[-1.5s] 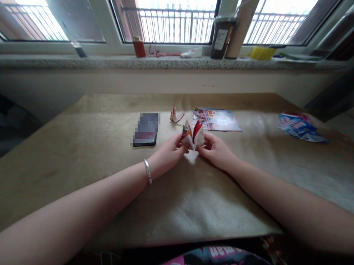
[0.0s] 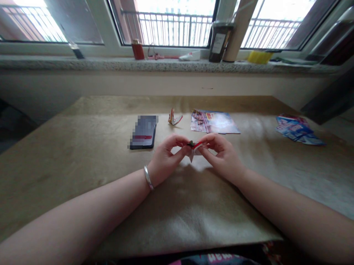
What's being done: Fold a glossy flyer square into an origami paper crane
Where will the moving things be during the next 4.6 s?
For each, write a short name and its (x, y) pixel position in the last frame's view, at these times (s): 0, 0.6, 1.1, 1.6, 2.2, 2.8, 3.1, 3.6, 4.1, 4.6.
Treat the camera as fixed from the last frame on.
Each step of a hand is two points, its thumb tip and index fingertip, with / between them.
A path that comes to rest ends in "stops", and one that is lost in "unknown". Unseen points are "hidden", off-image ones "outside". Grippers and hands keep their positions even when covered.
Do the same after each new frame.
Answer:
partly folded flyer paper: (192, 148) (192, 149) (193, 150) (193, 152) (193, 152) (192, 147) (191, 144) (192, 141) (194, 140) (196, 142)
left hand: (190, 149)/(189, 146) (191, 150)/(190, 149) (191, 151)/(191, 149) (191, 151)/(193, 152) (190, 151)/(193, 153) (188, 148)/(191, 146) (188, 148)/(190, 145) (192, 148)/(193, 146) (197, 151)/(196, 139) (193, 148)/(190, 139)
right hand: (198, 149)/(199, 146) (196, 150)/(196, 150) (199, 151)/(196, 149) (198, 153)/(196, 154) (197, 153)/(194, 153) (196, 150)/(194, 148) (195, 147)/(193, 145) (195, 146)/(193, 145) (197, 147)/(197, 145) (196, 149)/(198, 143)

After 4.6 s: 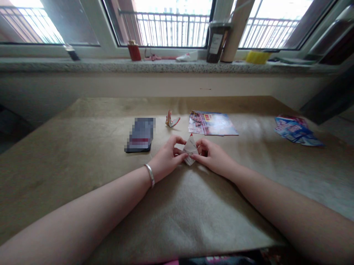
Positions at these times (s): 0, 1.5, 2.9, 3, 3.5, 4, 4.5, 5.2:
left hand: (188, 156)/(184, 146) (186, 149)/(187, 148) (186, 155)/(190, 155) (187, 155)/(189, 156) (189, 157)/(191, 155) (190, 155)/(191, 153) (190, 156)/(191, 154) (190, 155)/(191, 145)
right hand: (192, 157)/(194, 151) (196, 151)/(194, 150) (195, 156)/(193, 155) (194, 156)/(192, 157) (194, 154)/(193, 155) (195, 153)/(192, 150) (194, 154)/(193, 154) (197, 151)/(195, 151)

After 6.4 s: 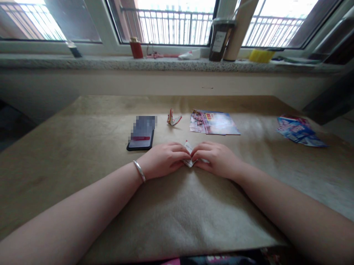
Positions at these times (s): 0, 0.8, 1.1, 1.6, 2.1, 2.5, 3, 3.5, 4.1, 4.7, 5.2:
left hand: (184, 162)/(191, 161) (185, 162)/(192, 160) (182, 168)/(192, 162) (187, 173)/(193, 161) (181, 169)/(190, 163) (180, 168)/(189, 162) (178, 168)/(187, 158) (175, 163)/(184, 156) (175, 158)/(181, 156) stops
right hand: (195, 164)/(193, 163) (196, 157)/(191, 156) (194, 157)/(190, 155) (193, 156)/(186, 155) (191, 155)/(183, 149) (191, 154)/(185, 148) (192, 154)/(185, 146) (192, 152)/(186, 147) (195, 155)/(190, 152) (191, 159)/(190, 156) (192, 159)/(191, 159)

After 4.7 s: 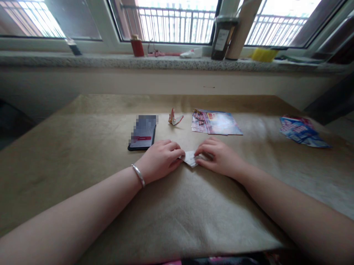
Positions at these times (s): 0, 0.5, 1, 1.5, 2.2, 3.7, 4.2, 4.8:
right hand: (197, 161)/(196, 157) (198, 160)/(197, 161) (199, 159)/(196, 155) (199, 159)/(195, 153) (194, 159)/(194, 161) (205, 159)/(203, 158) (202, 162)/(199, 158) (198, 157)/(198, 157)

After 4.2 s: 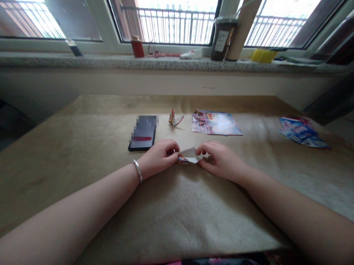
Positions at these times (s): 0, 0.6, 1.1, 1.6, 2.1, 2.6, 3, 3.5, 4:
left hand: (179, 155)/(178, 157) (182, 156)/(185, 154) (182, 157)/(184, 156) (184, 158)/(185, 160) (183, 159)/(186, 160) (182, 161)/(187, 161) (184, 160)/(186, 158) stops

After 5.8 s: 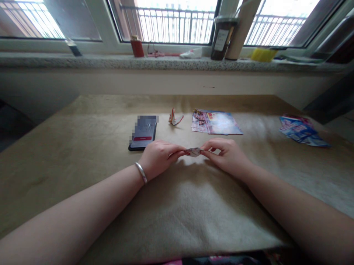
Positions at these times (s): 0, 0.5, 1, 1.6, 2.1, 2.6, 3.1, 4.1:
partly folded flyer paper: (194, 152) (195, 147) (195, 145) (196, 145) (197, 145) (195, 148) (191, 151) (192, 155)
left hand: (184, 153)/(184, 151) (183, 149)/(181, 149) (179, 146)/(178, 151) (178, 148)/(177, 150) (180, 149)/(180, 147) (181, 149)/(181, 148) (182, 150)/(184, 148) (190, 158)/(192, 155)
right hand: (203, 152)/(202, 154) (205, 147)/(206, 150) (207, 146)/(209, 148) (207, 145)/(209, 147) (207, 144)/(209, 145) (205, 151)/(202, 150) (200, 157)/(199, 152) (196, 157)/(194, 156)

